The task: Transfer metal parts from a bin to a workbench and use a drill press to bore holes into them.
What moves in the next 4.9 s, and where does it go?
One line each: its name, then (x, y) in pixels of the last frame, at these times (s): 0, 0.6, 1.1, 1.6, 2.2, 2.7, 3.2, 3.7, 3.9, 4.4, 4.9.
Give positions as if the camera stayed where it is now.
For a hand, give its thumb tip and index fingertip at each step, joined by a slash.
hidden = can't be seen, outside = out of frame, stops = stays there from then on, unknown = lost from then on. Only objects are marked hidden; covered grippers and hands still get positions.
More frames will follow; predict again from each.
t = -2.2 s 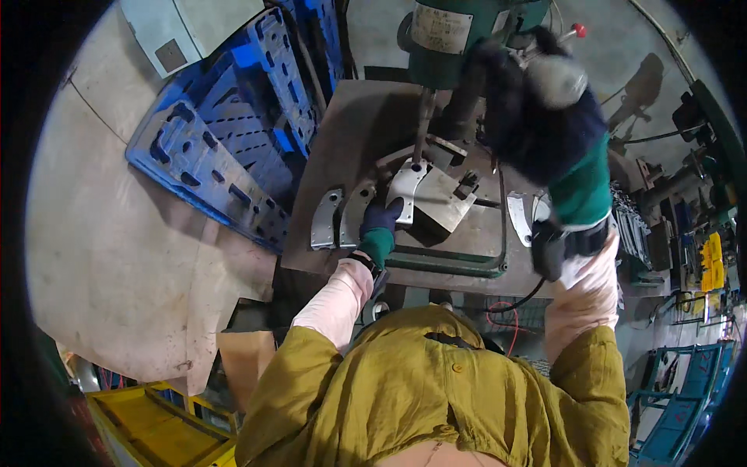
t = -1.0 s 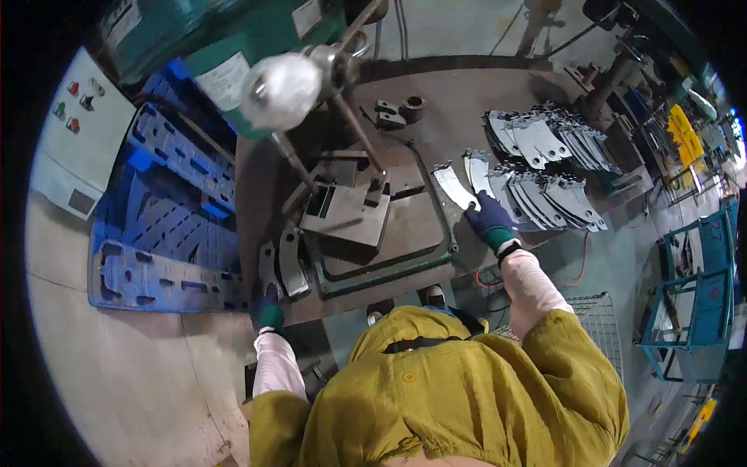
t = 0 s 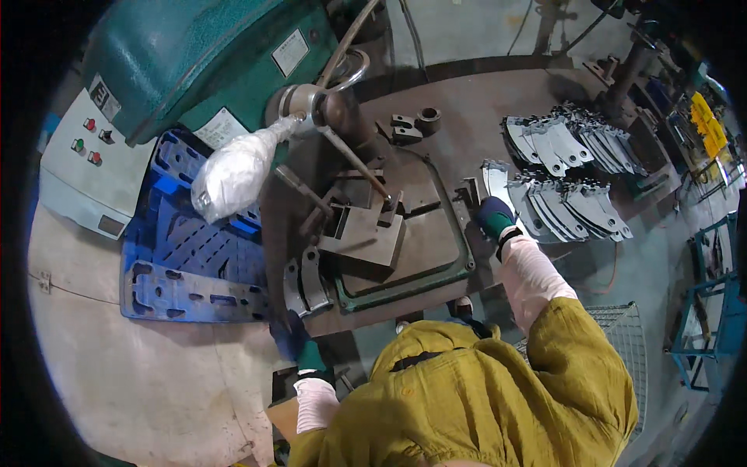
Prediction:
drill press feed handle with spokes: (284, 128) (284, 128) (284, 128) (267, 135) (292, 163) (339, 133) (355, 115) (363, 110) (366, 107) (376, 95) (344, 112)
curved metal plate: (470, 194) (368, 267) (322, 275) (326, 248) (320, 251) (319, 251) (319, 249) (319, 246) (321, 244) (309, 253) (320, 246)
left hand: (292, 313)/(275, 312) (362, 280)/(371, 265) (355, 289)/(352, 276) (338, 245)/(344, 246) (342, 251)/(346, 248) (343, 247)/(347, 254) (342, 246)/(343, 256) (344, 250)/(337, 245) (346, 252)/(339, 248) (342, 248)/(333, 245) (343, 248)/(342, 252)
right hand: (477, 215)/(484, 213) (407, 245)/(386, 238) (357, 245)/(343, 230) (272, 88)/(230, 154) (299, 164)/(277, 182) (336, 201)/(336, 190) (356, 175)/(360, 161) (365, 166)/(366, 147) (364, 165)/(364, 150) (380, 102)/(382, 85) (349, 191)/(354, 184)

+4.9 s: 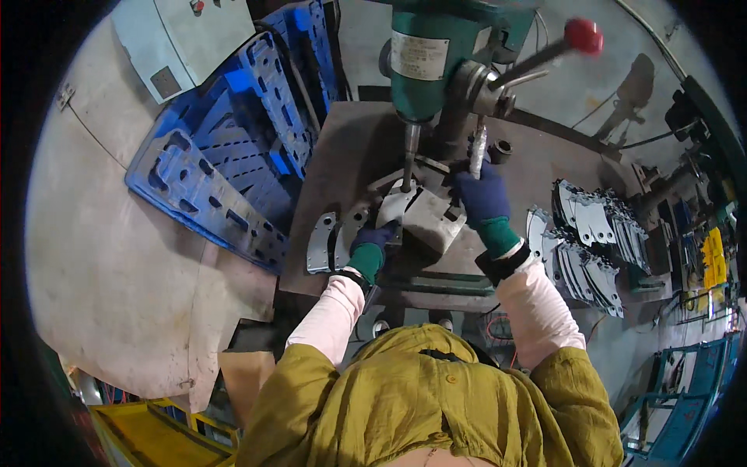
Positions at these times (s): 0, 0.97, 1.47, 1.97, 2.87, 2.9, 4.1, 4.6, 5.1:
drill press feed handle with spokes: (483, 110) (511, 97) (511, 97) (511, 97) (511, 97) (511, 97) (514, 92) (500, 120) (488, 120)
curved metal plate: (394, 207) (317, 241) (328, 229) (322, 239) stops
curved metal plate: (535, 231) (535, 231) (535, 231) (528, 228) (539, 221) (535, 219) (394, 212) stops
left hand: (392, 223)/(382, 227) (308, 256)/(302, 254) (331, 252)/(305, 249) (320, 248)/(304, 236) (371, 251)/(365, 236) (382, 252)/(377, 236) (389, 227)/(390, 225) (395, 220)/(395, 222) (398, 225)/(393, 233)
right hand: (455, 172)/(456, 170) (520, 194)/(493, 201) (546, 249)/(532, 253) (530, 258)/(550, 250) (543, 236)/(542, 231) (542, 237)/(540, 232) (520, 58)/(463, 69) (507, 113)/(465, 105) (454, 174)/(450, 163)

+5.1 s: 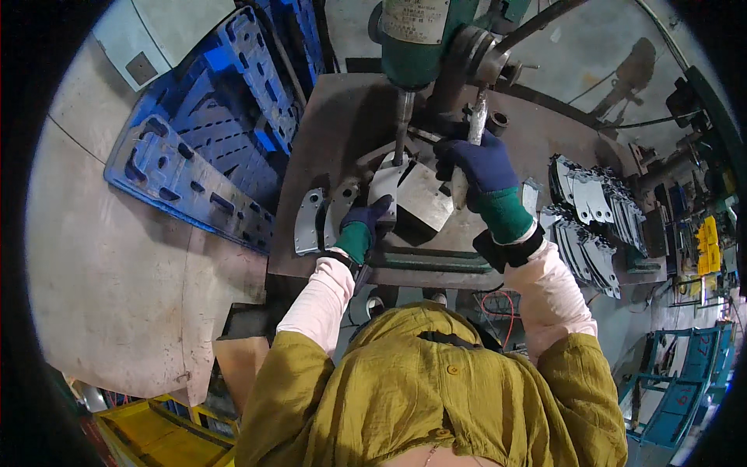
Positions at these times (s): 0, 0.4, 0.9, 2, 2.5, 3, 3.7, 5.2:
drill press feed handle with spokes: (483, 89) (482, 85) (490, 85) (499, 75) (491, 84) (517, 64) stops
curved metal plate: (384, 186) (384, 186) (385, 185) (387, 185) (385, 185) (351, 218) (312, 211) (310, 222)
left hand: (387, 201)/(382, 209) (384, 200)/(381, 206) (384, 195)/(384, 203) (392, 196)/(376, 187) (387, 197)/(373, 192) (344, 234)/(333, 234) (320, 229)/(292, 226) (341, 292)/(339, 281)
right hand: (447, 147)/(442, 135) (457, 133)/(458, 122) (468, 122)/(475, 111) (487, 106)/(492, 94) (475, 131)/(449, 117) (536, 123)/(496, 127) (553, 223)/(539, 228) (537, 182)/(538, 178)

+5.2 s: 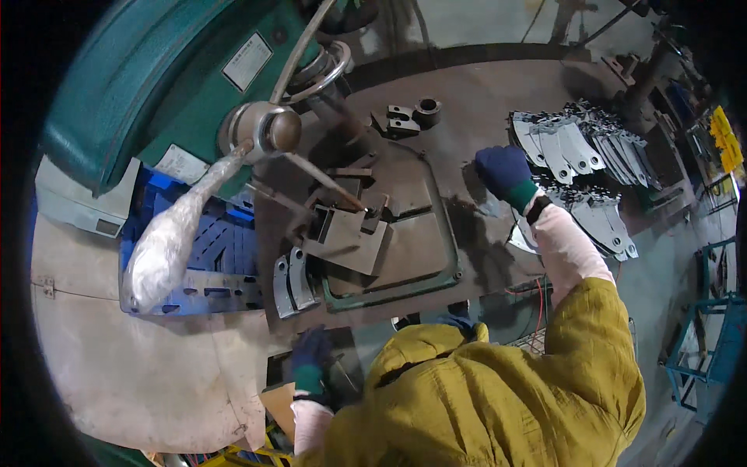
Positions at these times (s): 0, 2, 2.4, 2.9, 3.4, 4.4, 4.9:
drill press feed handle with spokes: (237, 158) (251, 127) (277, 168) (342, 116) (355, 102) (365, 82) (236, 152)
curved metal plate: (481, 179) (326, 236) stops
left hand: (325, 340)/(322, 331) (326, 247)/(336, 256) (328, 251)/(333, 250) (327, 247)/(331, 253) (327, 249)/(336, 253) (322, 247)/(322, 243) (321, 251)/(311, 245)
right hand: (485, 164)/(486, 158) (177, 159)/(166, 180) (263, 241)/(247, 229) (331, 204)/(332, 190) (346, 170)/(348, 156) (356, 147)/(360, 129) (156, 251)/(170, 219)

